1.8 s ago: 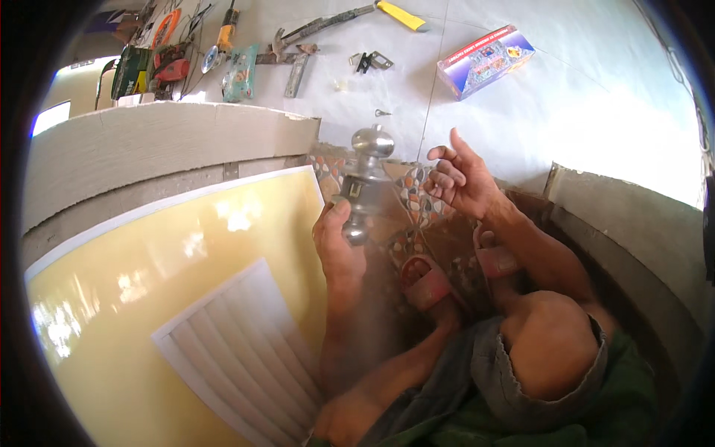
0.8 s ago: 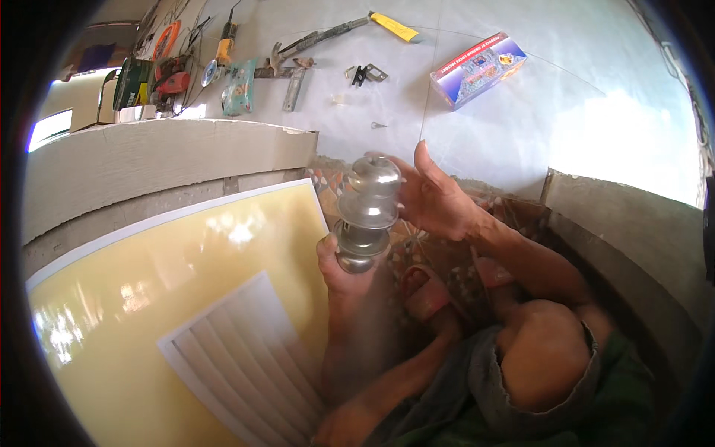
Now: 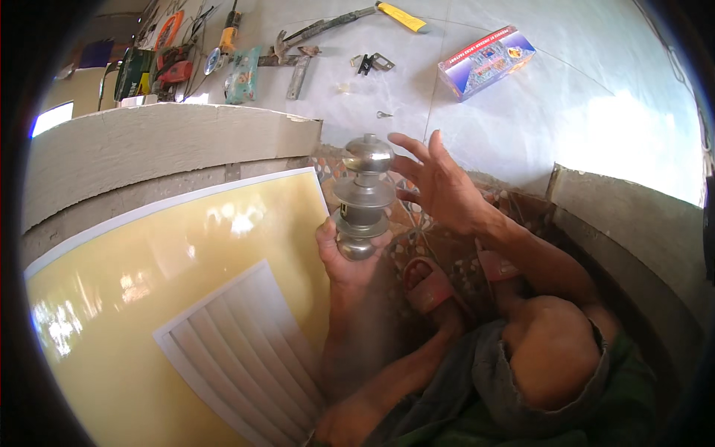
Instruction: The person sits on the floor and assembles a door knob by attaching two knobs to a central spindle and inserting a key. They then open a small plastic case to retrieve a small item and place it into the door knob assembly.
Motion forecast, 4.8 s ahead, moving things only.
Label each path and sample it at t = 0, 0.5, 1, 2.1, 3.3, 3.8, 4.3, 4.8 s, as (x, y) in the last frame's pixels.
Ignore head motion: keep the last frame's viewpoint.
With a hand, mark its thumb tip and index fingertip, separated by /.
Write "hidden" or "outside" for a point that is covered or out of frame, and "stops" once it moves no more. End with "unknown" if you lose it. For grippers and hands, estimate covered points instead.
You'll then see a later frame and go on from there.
silver door knob assembly: (363, 199) (376, 201) (379, 196) (383, 158) (398, 127) (401, 134) stops
teal plastic zipper pouch: (242, 75) (242, 75) (242, 75) (242, 75) (242, 75) (242, 75) (251, 66) (252, 64)
left hand: (317, 218)/(358, 193) (330, 216)/(373, 197) (338, 209)/(376, 194) (352, 175)/(375, 171) (398, 140)/(395, 128) (385, 127)/(364, 112) (264, 72)/(243, 73) (266, 83)/(239, 83)
right hand: (436, 126)/(387, 153) (436, 130)/(399, 159) (409, 182)/(396, 169) (440, 156)/(452, 139) (468, 89)/(469, 78) (403, 58)/(409, 40) (404, 35)/(416, 15) (397, 37)/(409, 17)

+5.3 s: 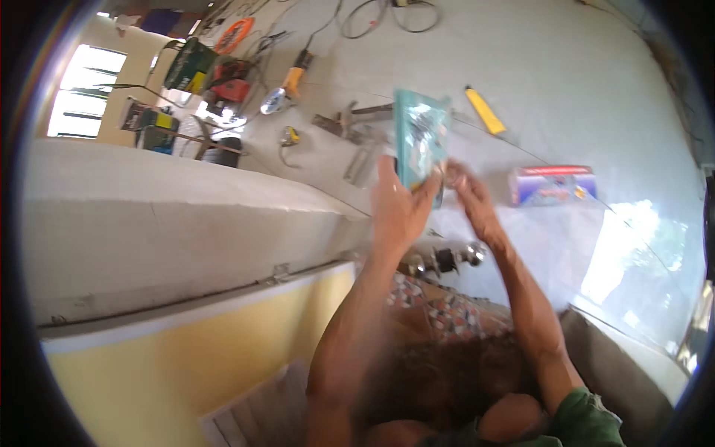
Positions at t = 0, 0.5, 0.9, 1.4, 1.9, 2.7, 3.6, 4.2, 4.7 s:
teal plastic zipper pouch: (421, 143) (504, 271) (501, 328) (506, 329) (470, 354) (483, 345) (491, 349) (497, 336) (486, 324)
left hand: (437, 174)/(405, 161) (460, 328)/(457, 307) (470, 365)/(477, 359) (484, 355)/(487, 352) (487, 372)/(486, 369) (439, 324)/(436, 320) (464, 358)/(476, 349) (478, 333)/(486, 316) (490, 330)/(495, 317)
right hand: (451, 181)/(454, 162) (513, 266)/(497, 246) (504, 349)/(487, 316) (495, 375)/(488, 342) (505, 396)/(501, 369) (511, 359)/(513, 338) (502, 357)/(512, 332) (525, 328)/(519, 320) (517, 339)/(510, 312)

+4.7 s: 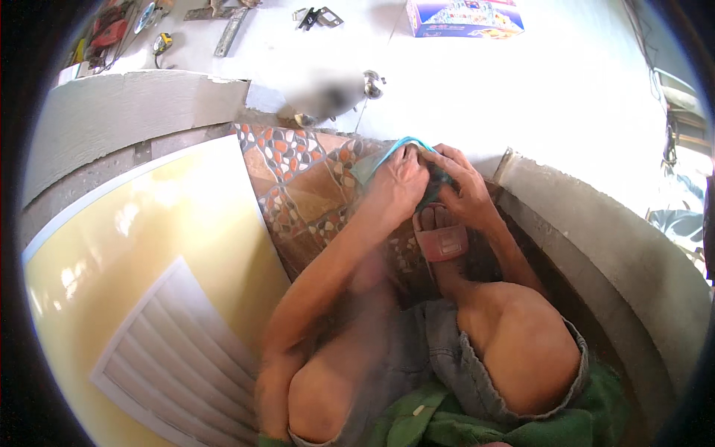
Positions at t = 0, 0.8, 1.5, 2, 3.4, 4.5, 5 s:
teal plastic zipper pouch: (400, 170) (400, 182) (399, 193) (394, 185) (401, 190) (396, 170) (393, 175)
bundle of pens, small tools and a yellow packet: (416, 185) (416, 193) (313, 165) (293, 187) (293, 193) (295, 201) (360, 241)
left hand: (411, 184)/(413, 167) (403, 198)/(411, 174) (316, 176)/(319, 133) (284, 185)/(292, 146) (285, 193)/(289, 147) (290, 208)/(300, 156) (366, 280)/(381, 218)
right hand: (448, 188)/(429, 153) (442, 195)/(430, 168) (429, 194)/(422, 183) (408, 177)/(394, 160) (422, 177)/(411, 167) (412, 161)/(399, 153) (419, 170)/(392, 162)

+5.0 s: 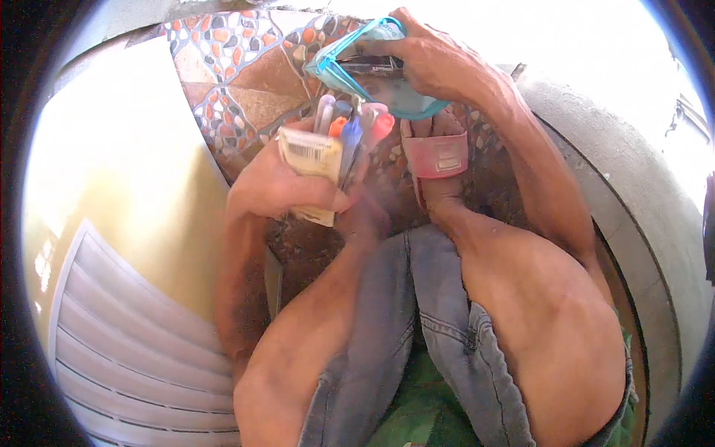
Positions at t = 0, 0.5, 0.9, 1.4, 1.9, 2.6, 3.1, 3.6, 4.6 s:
teal plastic zipper pouch: (374, 67) (383, 99) (387, 81) (392, 84) (381, 91) (397, 101) (390, 96) (382, 92) (390, 86)
bundle of pens, small tools and a yellow packet: (330, 151) (360, 153) (341, 136) (349, 141) (357, 151) (361, 165) (361, 158) (361, 158) (362, 151)
left hand: (340, 207)/(359, 118) (360, 191)/(372, 144) (343, 181)/(350, 136) (348, 186)/(355, 133) (365, 191)/(367, 145) (377, 187)/(383, 148) (359, 192)/(360, 143) (367, 178)/(365, 143) (371, 166)/(376, 134)
right hand: (412, 62)/(373, 51) (424, 83)/(404, 69) (408, 106)/(388, 83) (394, 101)/(392, 92) (385, 96)/(385, 96) (403, 118)/(398, 112) (400, 113)/(400, 112) (385, 101)/(383, 100) (392, 96)/(389, 92)

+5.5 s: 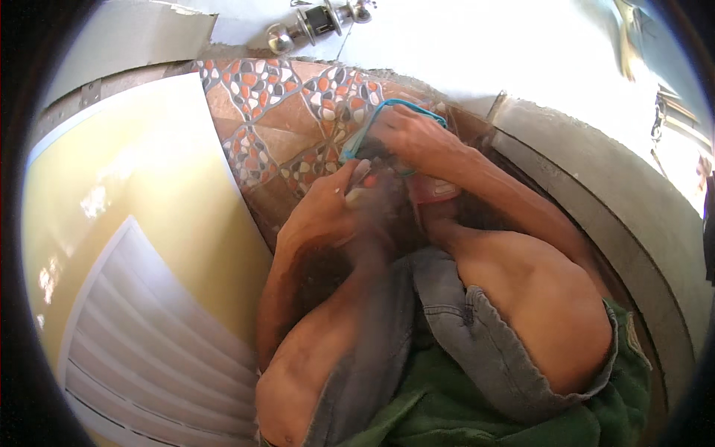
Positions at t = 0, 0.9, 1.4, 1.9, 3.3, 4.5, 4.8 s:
teal plastic zipper pouch: (387, 130) (390, 143) (412, 143) (385, 154) (351, 103) (373, 105) (376, 105)
bundle of pens, small tools and a yellow packet: (365, 186) (374, 194) (410, 143) hidden hidden (384, 103) (389, 98)
left hand: (374, 212)/(363, 172) (373, 215)/(374, 187) (409, 155)/(403, 123) (384, 155)/(383, 133) (317, 161)/(320, 143) (332, 166)/(329, 149) (335, 164)/(332, 152)
right hand: (391, 141)/(379, 131) (422, 128)/(423, 111) (429, 126)/(431, 117) (424, 136)/(425, 127) (374, 123)/(351, 110) (333, 152)/(341, 147) (348, 146)/(358, 145)

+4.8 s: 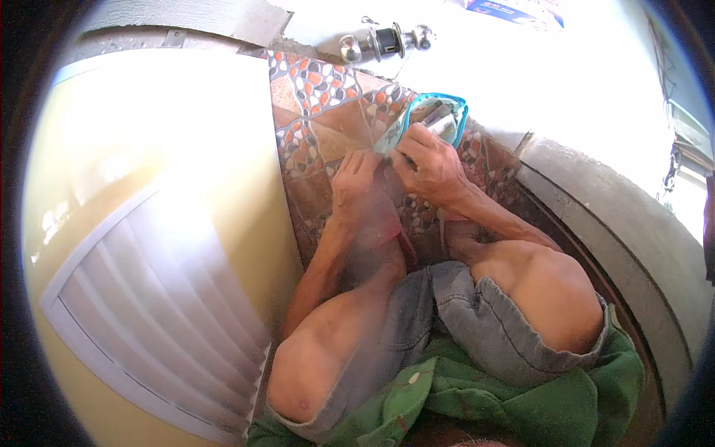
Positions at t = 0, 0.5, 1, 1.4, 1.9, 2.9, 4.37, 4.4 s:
teal plastic zipper pouch: (426, 124) (415, 128) (427, 124) (425, 128) (415, 103) (428, 122) (439, 121) (418, 115)
left hand: (379, 171)/(380, 159) (368, 172)/(370, 160) (395, 157)/(403, 115) (397, 154)/(402, 115) (384, 137)/(383, 109) (390, 153)/(392, 140) (393, 160)/(387, 159) (385, 156)/(377, 156)
right hand: (398, 155)/(406, 155) (418, 143)/(421, 142) (449, 141)/(441, 128) (448, 148)/(443, 137) (441, 103)/(441, 85) (412, 146)/(409, 142) (465, 100)/(464, 100) (460, 91)/(458, 91)

